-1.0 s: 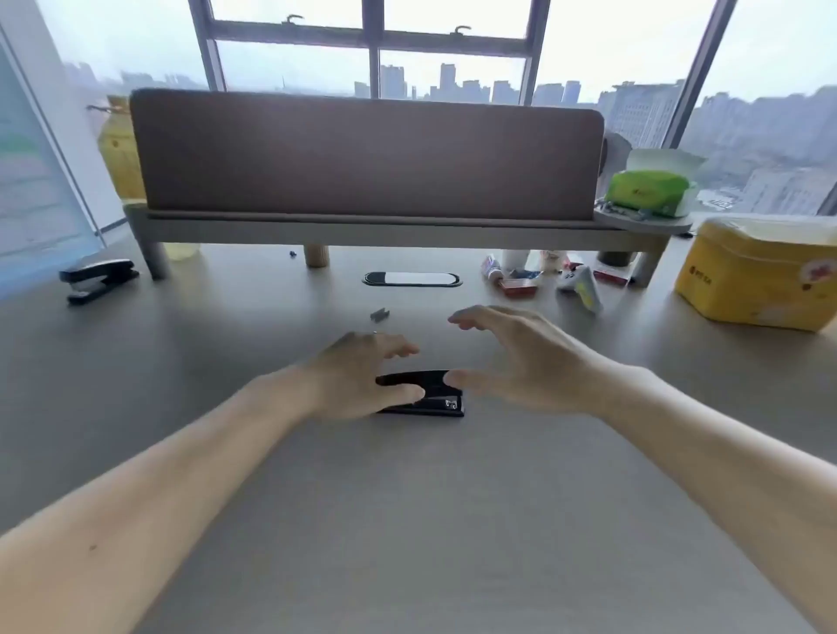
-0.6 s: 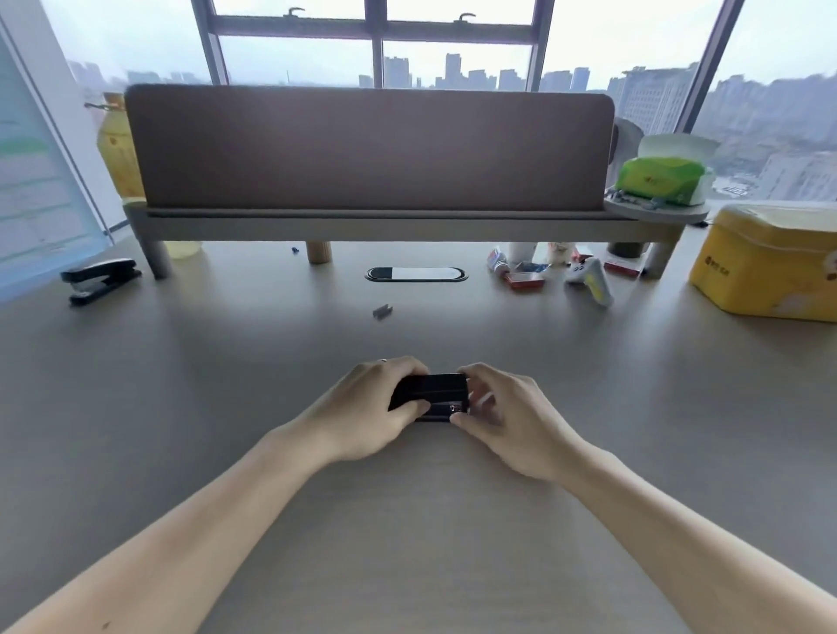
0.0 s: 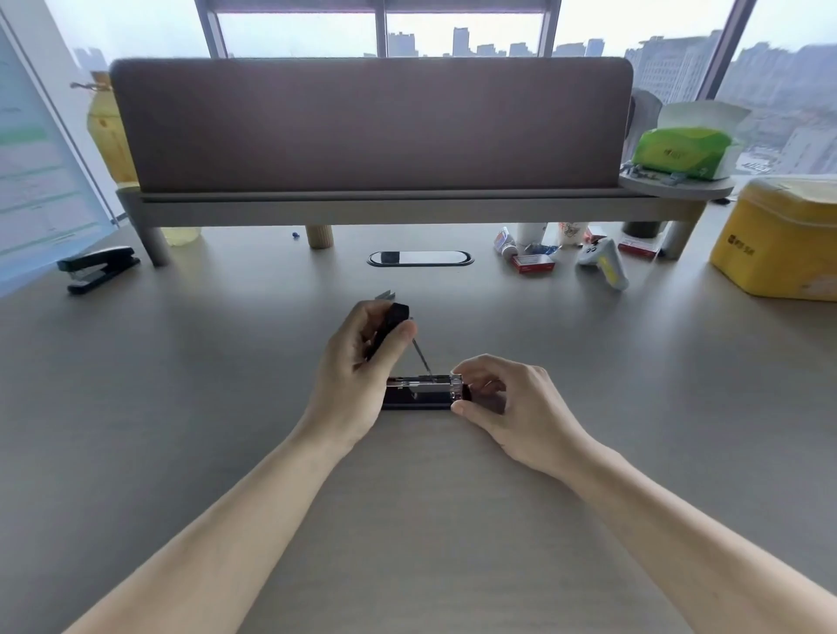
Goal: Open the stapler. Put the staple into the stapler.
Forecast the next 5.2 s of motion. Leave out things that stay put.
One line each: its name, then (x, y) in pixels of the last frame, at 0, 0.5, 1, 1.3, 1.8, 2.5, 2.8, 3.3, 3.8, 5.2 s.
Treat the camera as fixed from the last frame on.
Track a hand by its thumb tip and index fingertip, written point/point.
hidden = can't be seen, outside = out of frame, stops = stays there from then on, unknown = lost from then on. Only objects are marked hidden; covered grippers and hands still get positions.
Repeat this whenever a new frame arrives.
small grey strip of staples: (386, 297) (386, 297) (386, 297) (386, 297) (386, 297) (391, 296) (435, 316) (430, 339) (439, 373) hidden
left hand: (412, 324)/(408, 323) (293, 333)/(308, 337) (330, 390)/(336, 377) (333, 394)/(340, 381) (361, 328)/(358, 316) (384, 295)/(383, 283) (427, 318)/(435, 299) (435, 345)/(428, 327) (431, 376)/(437, 373) (423, 395)/(412, 368)
right hand: (455, 405)/(455, 379) (457, 404)/(454, 383) (457, 405)/(455, 383) (457, 405)/(454, 381) (499, 354)/(485, 341) (472, 344)/(474, 318) (474, 324)/(468, 323) (448, 336)/(446, 344) (458, 387)/(462, 371) (460, 388)/(464, 378)

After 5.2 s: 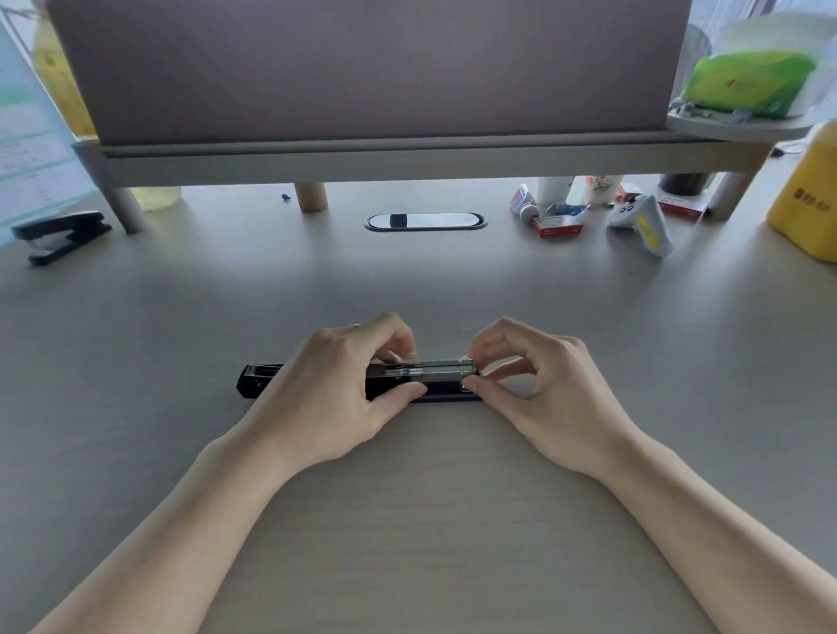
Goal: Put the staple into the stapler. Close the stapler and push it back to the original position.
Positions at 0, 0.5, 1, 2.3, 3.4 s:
black stapler: (418, 382) (410, 382) (415, 375) (434, 374) (374, 243)
left hand: (425, 388)/(411, 355) (331, 390)/(344, 371) (430, 376)/(429, 328) (450, 330)/(422, 337) (368, 257)/(348, 249)
right hand: (471, 378)/(476, 366) (470, 378)/(467, 370) (468, 378)/(480, 338) (453, 399)/(473, 312) (425, 359)/(443, 288)

